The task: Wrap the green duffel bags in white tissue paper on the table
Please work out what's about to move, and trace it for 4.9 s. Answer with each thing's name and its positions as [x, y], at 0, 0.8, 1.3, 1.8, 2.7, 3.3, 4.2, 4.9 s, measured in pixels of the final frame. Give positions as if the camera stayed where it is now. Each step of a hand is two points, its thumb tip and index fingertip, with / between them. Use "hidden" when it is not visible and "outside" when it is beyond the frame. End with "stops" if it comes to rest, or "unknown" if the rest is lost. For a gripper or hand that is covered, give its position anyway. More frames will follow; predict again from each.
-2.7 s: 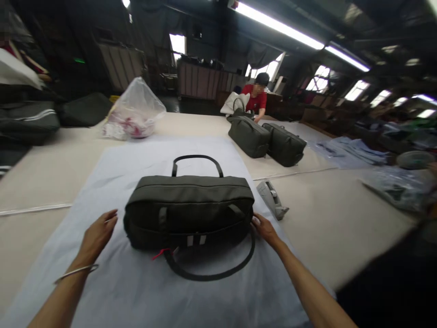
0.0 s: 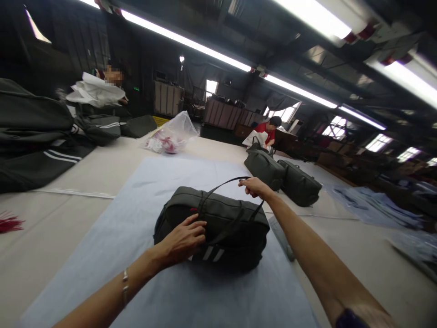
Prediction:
left hand: [201, 244]/[204, 242] [213, 248]/[215, 240] [211, 234]/[213, 237] [210, 238]/[212, 237] [216, 247]/[216, 249] stops
right hand: [237, 182]/[237, 188] [228, 256]/[227, 246] [224, 251]/[224, 255] [223, 252]/[223, 253] [235, 211]/[234, 203] [233, 213]/[233, 204] [233, 214]/[232, 205] [234, 216]/[232, 207]

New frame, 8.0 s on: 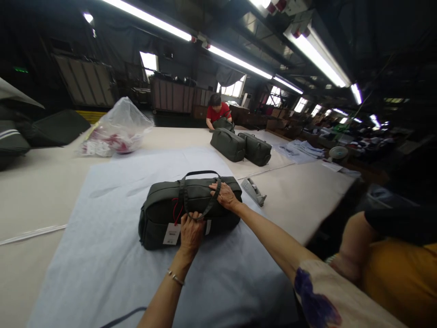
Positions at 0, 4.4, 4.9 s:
green duffel bag with white stripes: [189, 210] [199, 228] [199, 228]
white tissue paper sheet: [167, 257] [173, 202] [192, 196]
left hand: [201, 223]/[203, 220] [103, 213]/[96, 205] [180, 187]/[180, 176]
right hand: [212, 194]/[209, 188] [232, 196]/[228, 199] [235, 203]/[227, 204]

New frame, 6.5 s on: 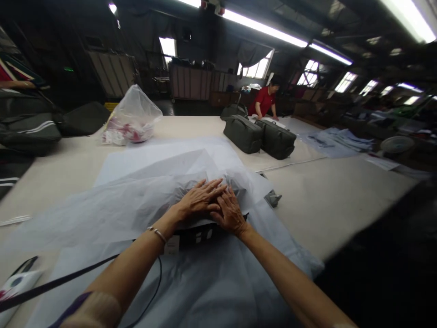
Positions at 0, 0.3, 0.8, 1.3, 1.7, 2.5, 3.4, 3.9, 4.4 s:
white tissue paper sheet: [174, 200] [176, 199] [173, 199] [177, 195] [171, 202] [162, 207] [167, 200] [177, 206] [182, 215]
left hand: [220, 210]/[225, 189] [219, 211]/[226, 192] [217, 215]/[226, 196] [217, 214]/[227, 196] [211, 195]/[215, 182] [205, 193]/[217, 186] [217, 214]/[218, 212] [214, 219]/[223, 208] [215, 219]/[223, 208]
right hand: [214, 210]/[214, 193] [242, 200]/[246, 187] unknown

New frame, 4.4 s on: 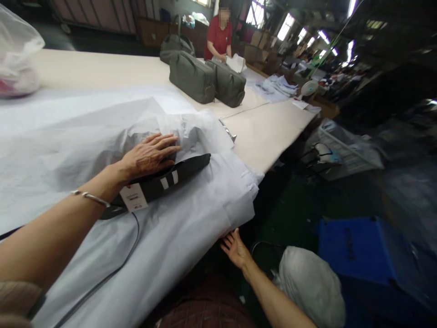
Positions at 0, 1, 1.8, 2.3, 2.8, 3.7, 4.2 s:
white tissue paper sheet: [133, 169] [146, 204] [121, 177] [141, 161] [115, 174] [107, 167] [110, 160]
right hand: [237, 228]/[226, 228] [248, 244]/[240, 242] [185, 109]/[190, 117] [167, 107]/[169, 113] [169, 113]/[170, 114] [171, 117]/[170, 116] [170, 111]/[168, 115]

